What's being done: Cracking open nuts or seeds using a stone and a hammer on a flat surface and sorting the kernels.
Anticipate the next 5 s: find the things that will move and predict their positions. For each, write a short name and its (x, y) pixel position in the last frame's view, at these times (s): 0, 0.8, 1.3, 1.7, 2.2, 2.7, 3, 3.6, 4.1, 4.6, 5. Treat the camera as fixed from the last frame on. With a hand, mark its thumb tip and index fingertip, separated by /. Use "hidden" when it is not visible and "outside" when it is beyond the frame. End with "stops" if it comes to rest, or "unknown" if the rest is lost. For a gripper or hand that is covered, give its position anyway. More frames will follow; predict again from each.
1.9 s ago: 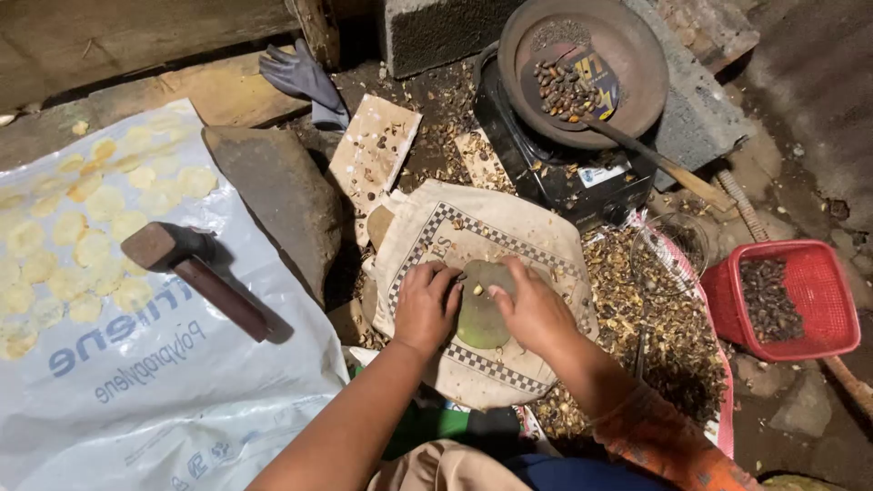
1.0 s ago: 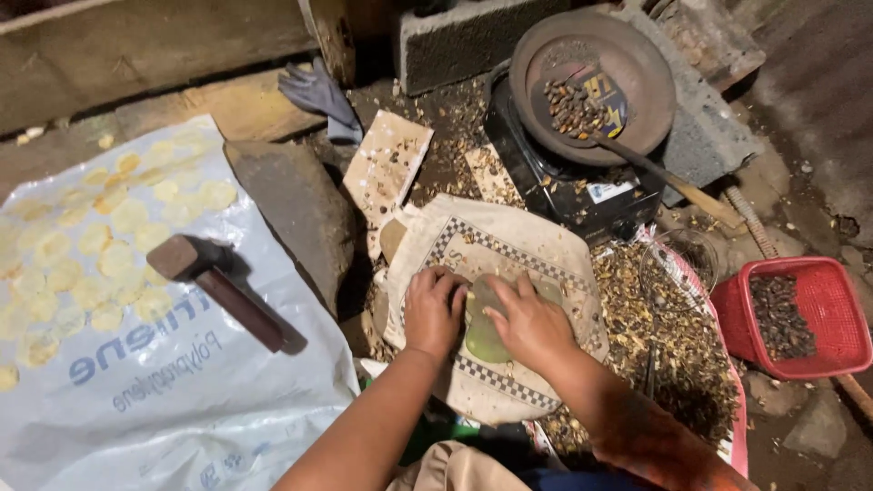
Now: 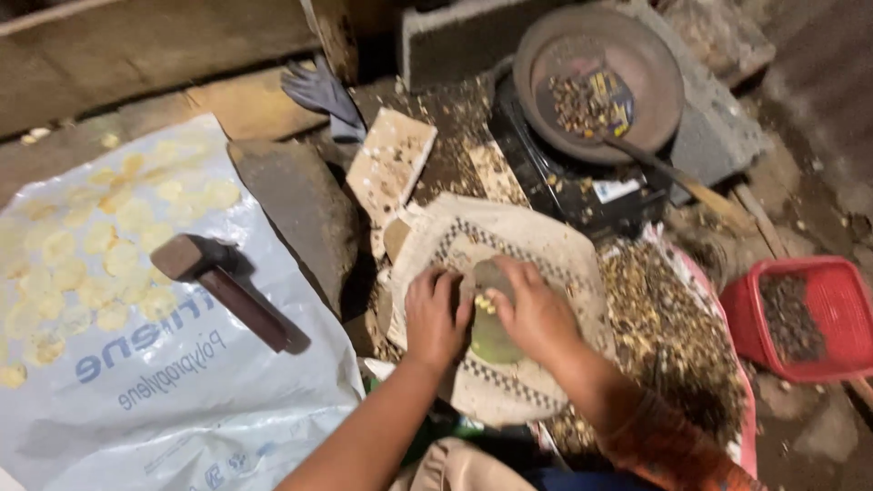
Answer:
round grey stone: (494, 277) (501, 283) (523, 285) (489, 281) (509, 282) (502, 287) (524, 282) (564, 292) stops
left hand: (472, 296)/(460, 278) (459, 288)/(457, 279) (462, 289)/(462, 276) (456, 289)/(458, 273) (474, 293)/(468, 288) (496, 321)/(460, 271) (499, 326)/(461, 267) (493, 332)/(455, 272) (496, 331)/(458, 269) (473, 301)/(475, 288) (443, 278)/(448, 289)
right hand: (494, 299)/(496, 261) (482, 293)/(479, 265) (492, 300)/(486, 269) (496, 300)/(489, 265) (510, 297)/(514, 267) (506, 305)/(506, 277) (518, 296)/(524, 264) (508, 322)/(507, 311) (491, 314)/(496, 313) (503, 299)/(504, 302) (498, 287)/(497, 274)

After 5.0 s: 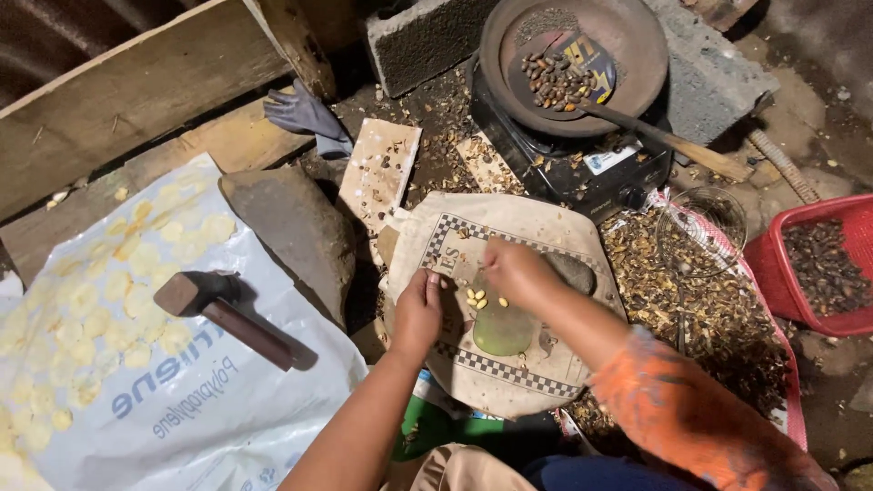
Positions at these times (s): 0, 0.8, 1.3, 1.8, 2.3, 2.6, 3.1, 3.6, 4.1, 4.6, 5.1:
square-headed hammer: (217, 311) (217, 311) (217, 311) (217, 311) (217, 311) (193, 305) (246, 247) (222, 254) (197, 231) (222, 248) (214, 244)
handful of pale yellow kernels: (476, 297) (443, 312) (449, 316) (444, 325) (40, 300) (75, 315) (110, 331) (110, 331) (110, 331) hidden hidden
left hand: (436, 277)/(443, 287) (440, 288)/(451, 293) (442, 290)/(462, 287) (434, 300)/(456, 290) (41, 243)/(79, 235) (131, 307)/(133, 297) (234, 261)/(232, 254) (109, 340)/(111, 329) (212, 270)/(203, 252) (142, 328)/(131, 315) (150, 323)/(138, 320)
right hand: (493, 279)/(491, 267) (486, 310)/(473, 297) (498, 299)/(493, 298) (475, 323)/(463, 311) (262, 327)/(258, 306) (184, 321)/(233, 283) (243, 255)/(284, 250) (221, 264)/(258, 253) (194, 244)/(238, 239) (216, 260)/(260, 244) (209, 261)/(251, 234)

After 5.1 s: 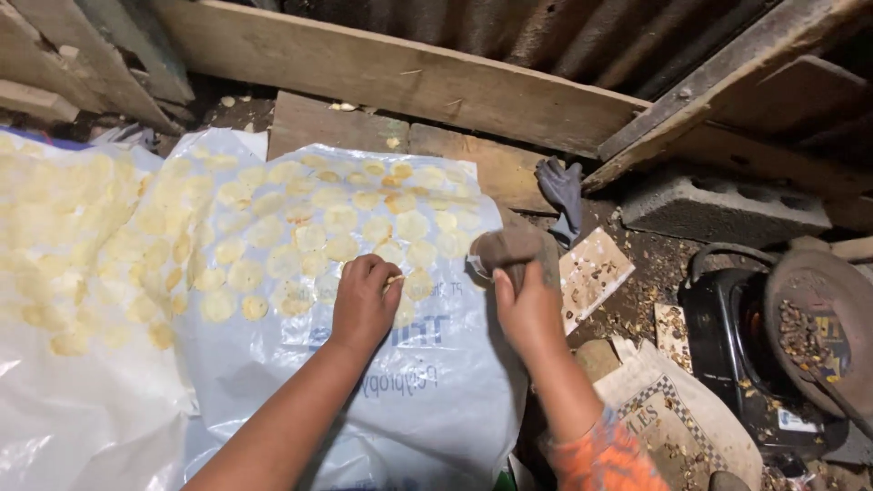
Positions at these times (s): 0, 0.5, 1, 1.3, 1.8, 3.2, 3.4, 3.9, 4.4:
square-headed hammer: (511, 269) (517, 278) (503, 266) (499, 278) (477, 287) (454, 315) (480, 300) (461, 314) (449, 298)
left hand: (400, 284)/(396, 276) (447, 280)/(444, 272) (398, 279)/(397, 270) (438, 281)/(429, 278) (391, 289)/(395, 278) (369, 300)/(366, 293) (416, 311)/(420, 296) (389, 311)/(385, 291) (384, 328)/(383, 316)
right hand: (494, 277)/(522, 273) (490, 278)/(500, 268) (485, 270)/(514, 265) (484, 289)/(508, 284) (461, 300)/(487, 296) (444, 329)/(476, 312) (462, 314)/(492, 306) (452, 331)/(484, 311) (436, 312)/(467, 299)

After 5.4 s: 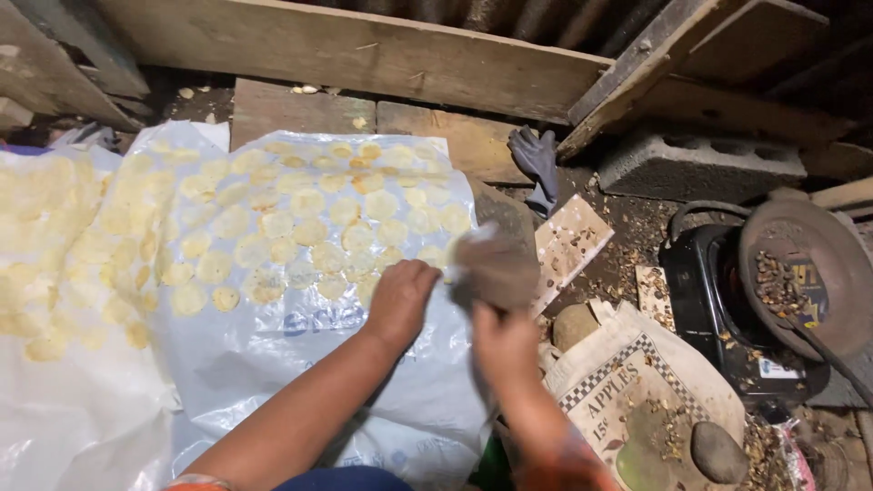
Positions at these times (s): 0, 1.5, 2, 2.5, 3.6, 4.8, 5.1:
round grey stone: (718, 453) (718, 453) (718, 453) (718, 453) (718, 453) (723, 436) (670, 432)
square-headed hammer: (498, 291) (471, 332) (478, 315) stops
wooden-handled slotted spatula: (828, 355) (828, 355) (828, 355) (831, 356) outside stops
left hand: (439, 286)/(439, 276) (387, 328)/(363, 271) unknown
right hand: (474, 300)/(486, 315) (459, 342)/(484, 332) (648, 357)/(664, 350) (854, 402)/(840, 388) (771, 271)/(780, 273) (708, 448)/(727, 419) (686, 438)/(685, 423)

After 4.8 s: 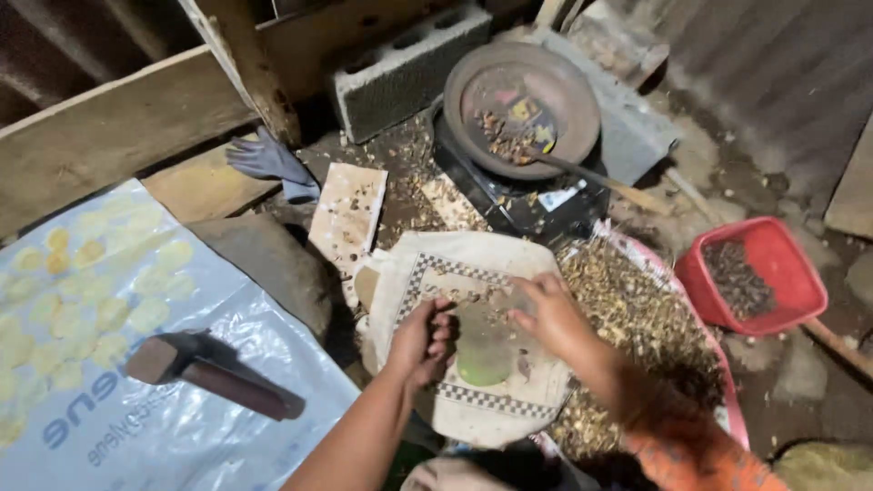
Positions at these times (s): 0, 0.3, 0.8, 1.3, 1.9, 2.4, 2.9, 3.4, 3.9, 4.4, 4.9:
round grey stone: (525, 300) (474, 333) (522, 331) (499, 321) (485, 324) (479, 317) (471, 322) (485, 331) (479, 320) (459, 321) (466, 325)
left hand: (430, 304)/(445, 308) (430, 324)/(439, 321) (480, 331)/(484, 322) (471, 330)/(474, 313) (470, 334)/(467, 318) (455, 329)/(455, 318) (455, 339)/(451, 317) (463, 332)/(458, 323) (445, 334)/(447, 318) (445, 340)/(436, 315) (444, 330)/(438, 323)
right hand: (514, 321)/(515, 285) (475, 332)/(480, 316) (519, 344)/(523, 311) (500, 334)/(496, 302) (492, 341)/(485, 311) (483, 327)/(478, 299) (478, 337)/(471, 303) (489, 346)/(479, 312) (479, 331)/(483, 302) (465, 340)/(458, 309) (470, 345)/(460, 316)

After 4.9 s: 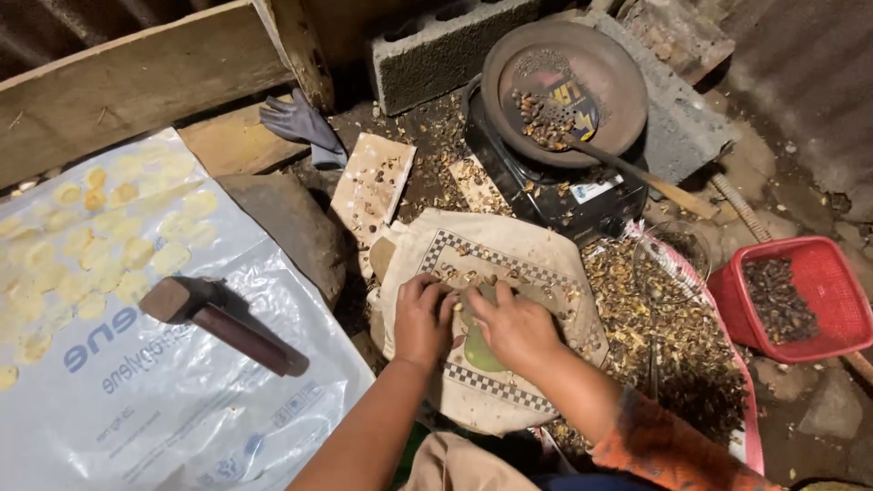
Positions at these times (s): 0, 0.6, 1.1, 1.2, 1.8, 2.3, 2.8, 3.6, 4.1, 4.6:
round grey stone: (480, 299) (479, 282) (450, 294) (448, 290) (458, 289) (486, 280) (477, 287) (472, 283) (468, 292) (522, 267)
left hand: (456, 300)/(451, 293) (443, 302)/(446, 283) (464, 335)/(425, 286) (465, 334)/(425, 284) (458, 318)/(431, 279) (457, 307)/(457, 287) (461, 312)/(433, 273) (453, 307)/(439, 299) (450, 318)/(441, 299) outside
right hand: (482, 319)/(474, 289) (476, 295)/(484, 267) (456, 315)/(453, 282) (453, 308)/(454, 276) (464, 305)/(457, 275) (485, 298)/(486, 267) (478, 303)/(482, 274) (474, 299)/(475, 266) (477, 307)/(468, 270) (505, 326)/(508, 322)

